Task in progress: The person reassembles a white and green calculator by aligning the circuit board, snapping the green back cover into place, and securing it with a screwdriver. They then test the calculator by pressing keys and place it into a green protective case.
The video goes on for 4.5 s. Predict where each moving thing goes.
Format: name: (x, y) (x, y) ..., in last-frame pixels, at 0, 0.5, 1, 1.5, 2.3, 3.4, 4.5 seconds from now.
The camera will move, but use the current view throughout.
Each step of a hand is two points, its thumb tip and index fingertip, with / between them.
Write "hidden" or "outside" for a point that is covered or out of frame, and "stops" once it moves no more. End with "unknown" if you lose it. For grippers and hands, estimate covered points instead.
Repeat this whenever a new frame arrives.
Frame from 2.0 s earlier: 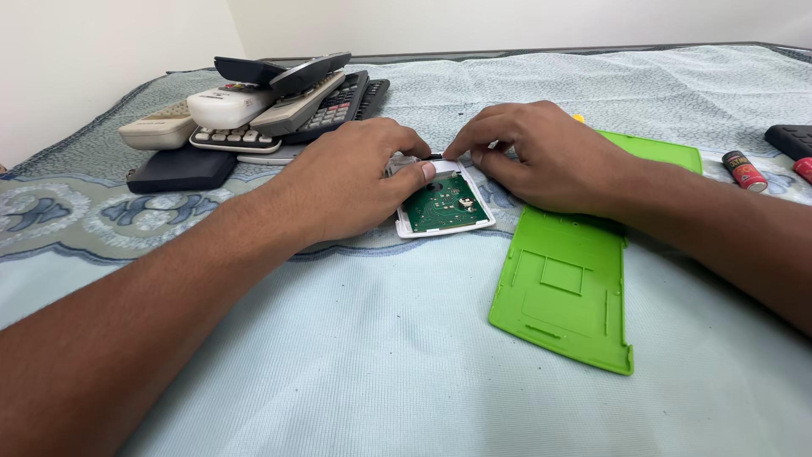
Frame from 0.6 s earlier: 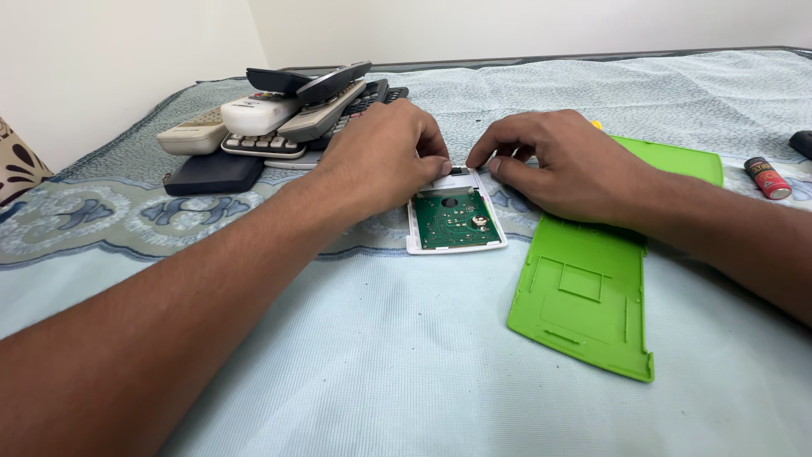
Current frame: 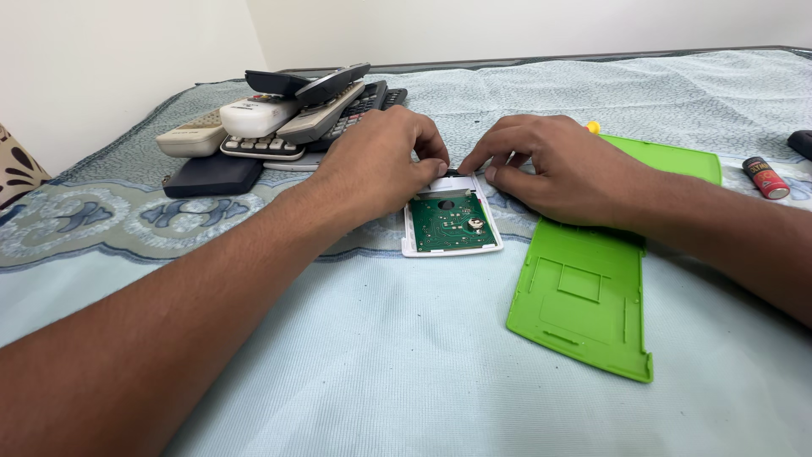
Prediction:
white calculator body with green circuit board: (449, 213) (450, 217) (451, 216) (451, 217) (483, 235) (483, 235) (446, 215)
green calculator back cover: (582, 292) (582, 292) (582, 292) (582, 292) (582, 292) (530, 112) (572, 173)
left hand: (440, 170)/(439, 166) (453, 191)/(432, 185) (439, 174)/(442, 168) (438, 171)/(435, 168) (542, 293)/(553, 190) (460, 77)/(459, 119) (440, 256)/(439, 157)
right hand: (486, 176)/(468, 172) (493, 178)/(469, 179) (485, 175)/(467, 169) (483, 176)/(465, 167) (521, 96)/(501, 109) (507, 76)/(455, 51) (514, 90)/(512, 145)

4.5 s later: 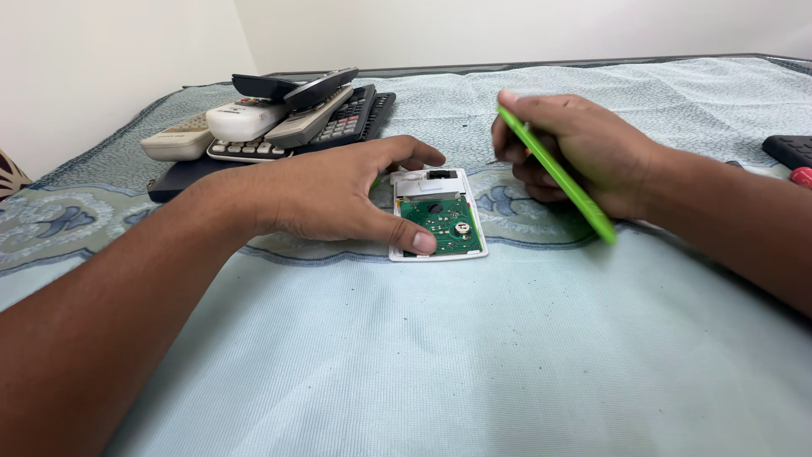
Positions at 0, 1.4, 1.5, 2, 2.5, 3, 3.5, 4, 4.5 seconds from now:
green calculator back cover: (558, 174) (613, 252) (608, 254) (605, 257) (609, 258) (608, 263) (619, 270) (661, 229) (634, 246)
left hand: (430, 256)/(429, 159) (400, 282)/(424, 161) (400, 283)/(424, 161) (407, 254)/(422, 176) (418, 243)/(421, 179) (412, 257)/(417, 178) (412, 257)/(423, 181) (414, 256)/(426, 175) (415, 251)/(431, 180)
right hand: (502, 93)/(501, 147) (467, 241)/(476, 227) (459, 241)/(464, 230) (460, 235)/(446, 230) (465, 237)/(450, 229) (457, 238)/(452, 228) (453, 256)/(452, 230) (499, 219)/(480, 210) (477, 221)/(458, 211)

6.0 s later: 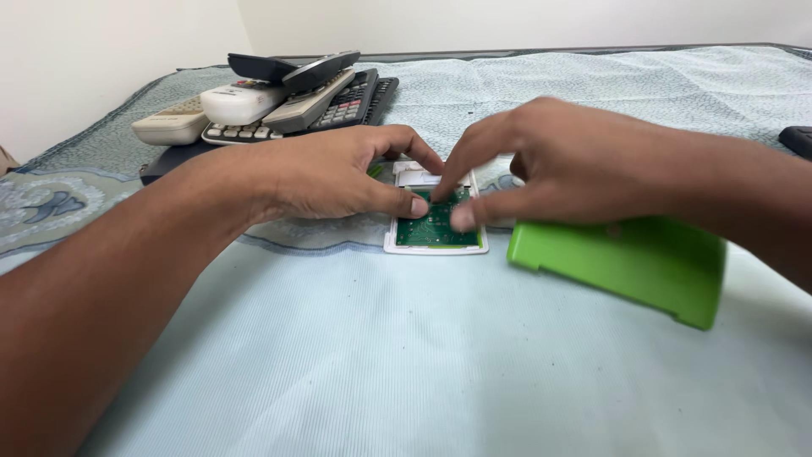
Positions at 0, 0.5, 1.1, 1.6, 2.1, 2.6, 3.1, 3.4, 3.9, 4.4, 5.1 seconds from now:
green calculator back cover: (620, 256) (677, 146) (678, 156) (640, 148) (631, 140) (635, 256) (642, 261) (644, 263) (642, 262) (644, 253) (650, 262)
left hand: (423, 218)/(436, 174) (430, 212)/(441, 171) (431, 209)/(434, 145) (479, 82)/(488, 124) (437, 126)/(427, 105) (397, 262)/(413, 123) (424, 173)/(421, 154) (439, 190)/(424, 170) (438, 185)/(420, 168) (438, 190)/(420, 165) (427, 194)/(424, 166)
right hand: (455, 218)/(449, 190) (647, 19)/(586, 26) (644, 30)/(571, 39) (629, 36)/(577, 57) (538, 61)/(545, 90) (461, 212)/(458, 188) (458, 231)/(450, 203) (462, 237)/(450, 206) (462, 235)/(456, 197) (463, 212)/(459, 183) (469, 233)/(476, 194)

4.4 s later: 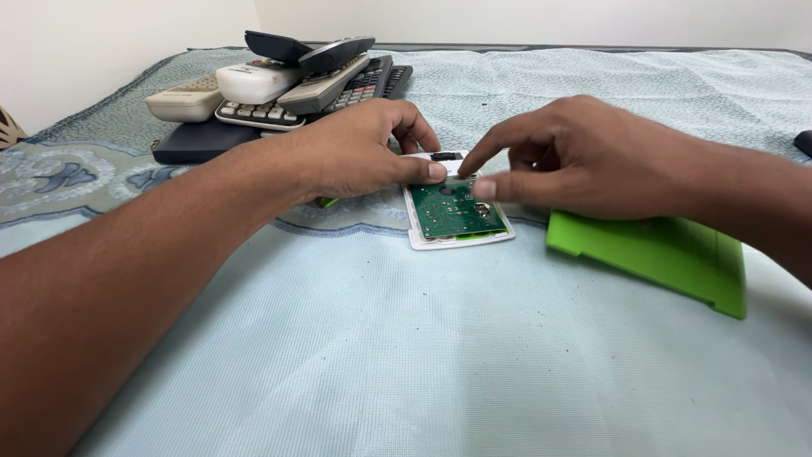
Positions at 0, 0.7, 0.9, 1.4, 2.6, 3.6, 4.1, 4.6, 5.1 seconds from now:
green calculator back cover: (651, 246) (657, 255) (654, 256) (653, 259) (644, 265) (603, 158) (556, 168) (496, 152) (483, 131)
left hand: (447, 178)/(430, 154) (436, 182)/(433, 154) (437, 180)/(434, 151) (427, 176)/(434, 146) (432, 233)/(420, 146) (442, 209)/(432, 119) (525, 118)/(506, 156) (479, 103)/(466, 126) (441, 94)/(433, 118)
right hand: (472, 201)/(468, 172) (477, 222)/(485, 184) (477, 219)/(480, 176) (467, 220)/(474, 181) (455, 229)/(476, 188) (544, 56)/(522, 93) (556, 59)/(518, 101) (507, 85)/(502, 23) (474, 220)/(473, 46)

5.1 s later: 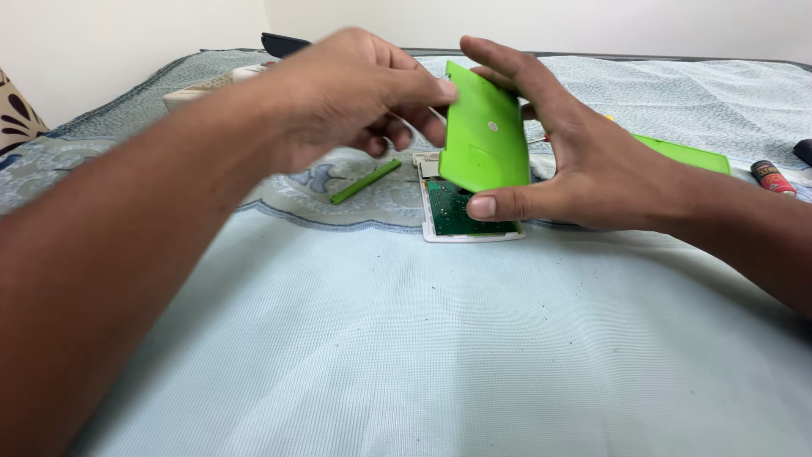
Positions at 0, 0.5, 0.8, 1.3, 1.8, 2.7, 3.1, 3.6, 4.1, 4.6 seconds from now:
green calculator back cover: (486, 133) (490, 127) (485, 129) (485, 118) (489, 121) (488, 127) (488, 125) (484, 135) (463, 166) (463, 185)
thin green plastic hinge strip: (365, 182) (360, 180) (379, 137) (445, 105) (445, 106) (443, 107) (442, 115) (440, 124) (417, 157) (415, 178)
left hand: (445, 97)/(437, 120) (374, 181)/(356, 170) (397, 131)/(393, 132) (442, 87)/(439, 93) (446, 90)/(440, 91) (445, 88)/(443, 96) (447, 97)/(442, 103) (442, 106)/(437, 112) (418, 142)/(414, 139) (422, 166)/(413, 156)
right hand: (477, 221)/(477, 50) (474, 214)/(481, 53) (471, 224)/(477, 51) (463, 217)/(506, 32) (471, 220)/(505, 37) (476, 226)/(499, 46) (475, 223)/(499, 38) (477, 228)/(490, 52) (476, 244)/(452, 101) (476, 259)/(441, 119)

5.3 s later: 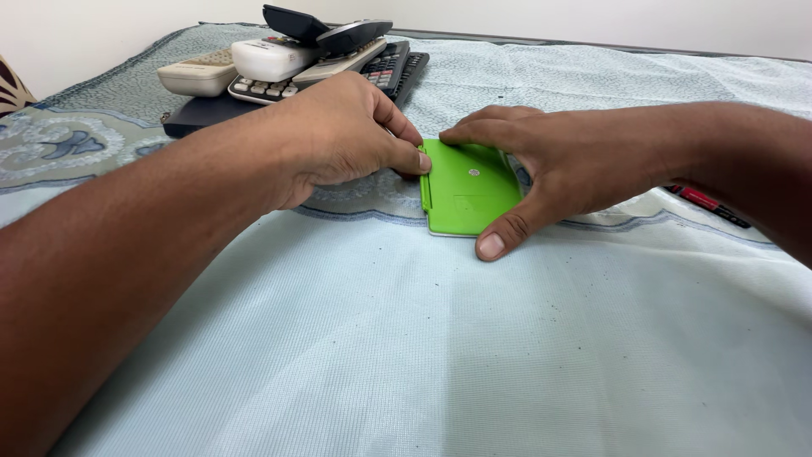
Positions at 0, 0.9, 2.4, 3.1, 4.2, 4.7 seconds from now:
thin green plastic hinge strip: (425, 178) (419, 180) (414, 177) (415, 176) (335, 211) (335, 211)
left hand: (433, 164)/(420, 158) (426, 153)/(417, 152) (418, 151)/(400, 135) (419, 150)/(402, 133) (348, 176)/(407, 153) (364, 179)/(415, 156)
right hand: (487, 261)/(463, 143) (472, 246)/(462, 140) (480, 238)/(454, 108) (483, 241)/(454, 105) (479, 244)/(449, 107) (483, 249)/(453, 96)

